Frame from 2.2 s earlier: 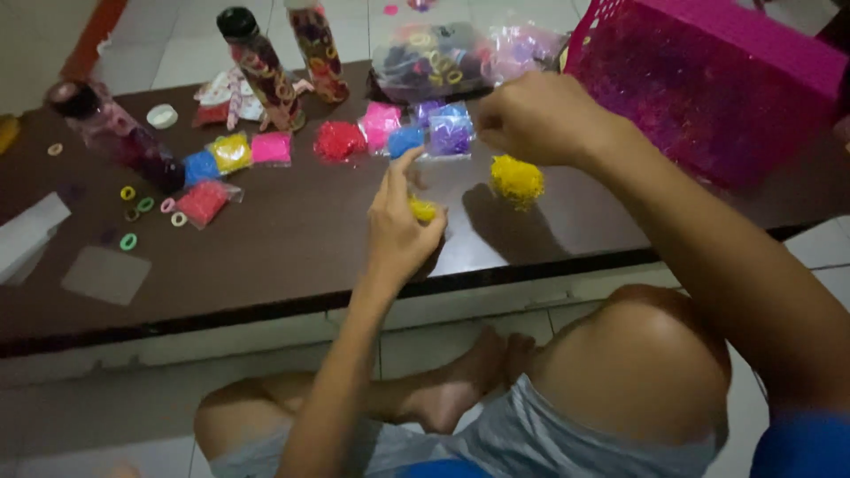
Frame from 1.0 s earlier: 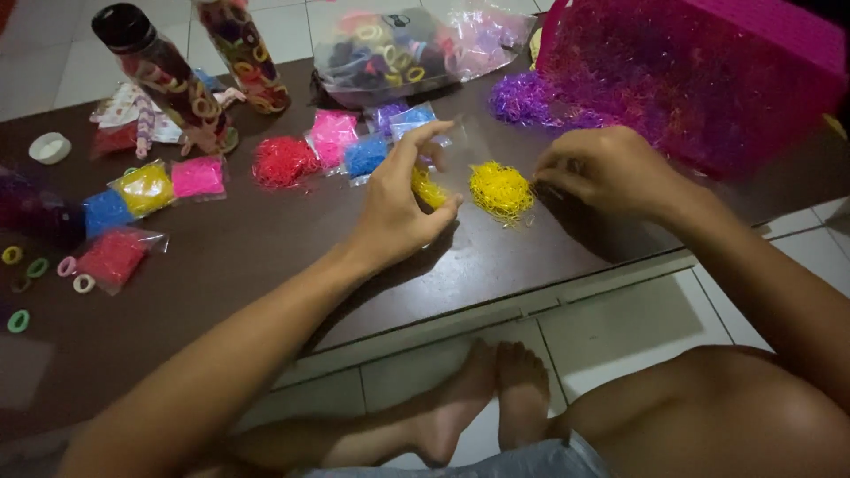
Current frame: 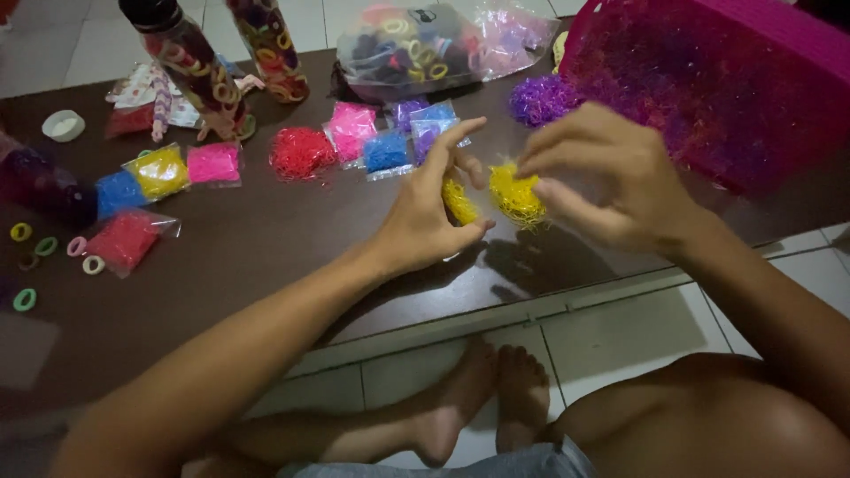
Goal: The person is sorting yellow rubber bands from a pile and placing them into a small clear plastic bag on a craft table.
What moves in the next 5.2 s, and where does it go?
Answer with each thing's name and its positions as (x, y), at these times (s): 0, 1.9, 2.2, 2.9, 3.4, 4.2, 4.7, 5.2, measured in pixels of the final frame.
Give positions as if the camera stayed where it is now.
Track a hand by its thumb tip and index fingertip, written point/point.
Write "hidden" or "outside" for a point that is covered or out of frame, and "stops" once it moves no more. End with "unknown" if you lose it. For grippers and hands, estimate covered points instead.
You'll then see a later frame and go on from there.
left hand: (483, 224)/(480, 122) (481, 223)/(479, 126) (485, 221)/(488, 123) (482, 212)/(471, 121) (482, 214)/(475, 124) (482, 223)/(483, 133) (480, 229)/(487, 136) (482, 235)/(496, 143)

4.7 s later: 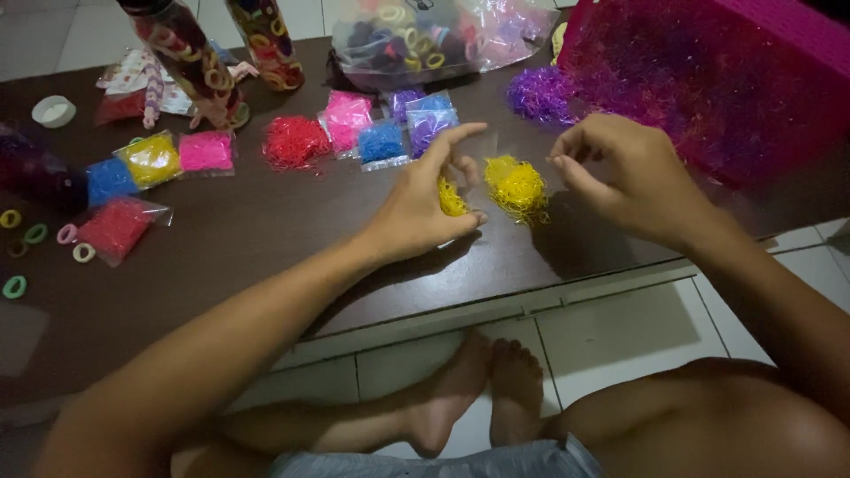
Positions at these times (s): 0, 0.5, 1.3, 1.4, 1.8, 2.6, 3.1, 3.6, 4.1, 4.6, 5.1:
small clear plastic bag of yellow rubber bands: (454, 195) (459, 201) (462, 207) (460, 206) (483, 193) (483, 201) (486, 200) (486, 201) (494, 188) stops
left hand: (475, 221)/(483, 127) (477, 227)/(492, 134) (479, 232)/(497, 139) (483, 228)/(497, 139) (492, 225)/(504, 177) (492, 229)/(502, 191) (494, 209)/(501, 180) (493, 205)/(500, 180) (490, 189)/(496, 172) stops
right hand: (566, 167)/(561, 162) (538, 160)/(536, 154) (497, 216)/(490, 203) (489, 223)/(485, 217) (531, 196)/(515, 198) (517, 222)/(497, 205) (529, 196)/(493, 201) (524, 195)/(483, 192) (544, 176)/(496, 173) (536, 180)/(492, 175) (538, 168)/(503, 177)

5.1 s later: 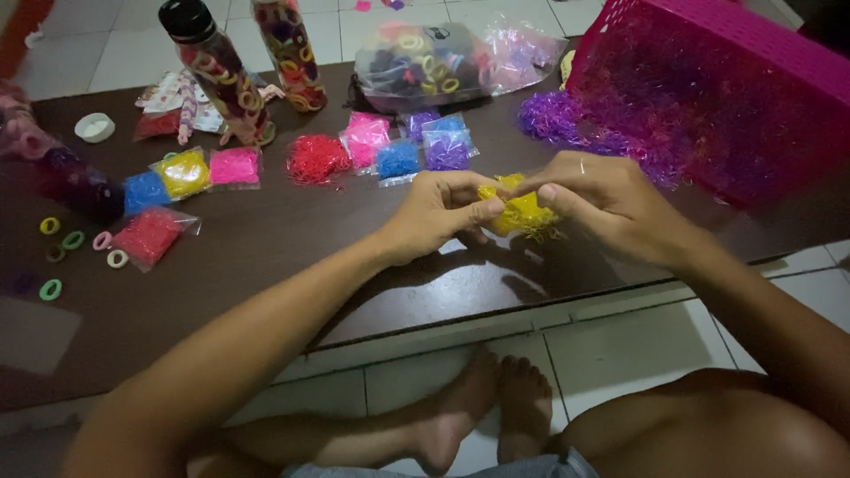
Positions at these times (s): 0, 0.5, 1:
left hand: (501, 205)/(507, 190) (504, 210)/(508, 188) (503, 224)/(507, 190)

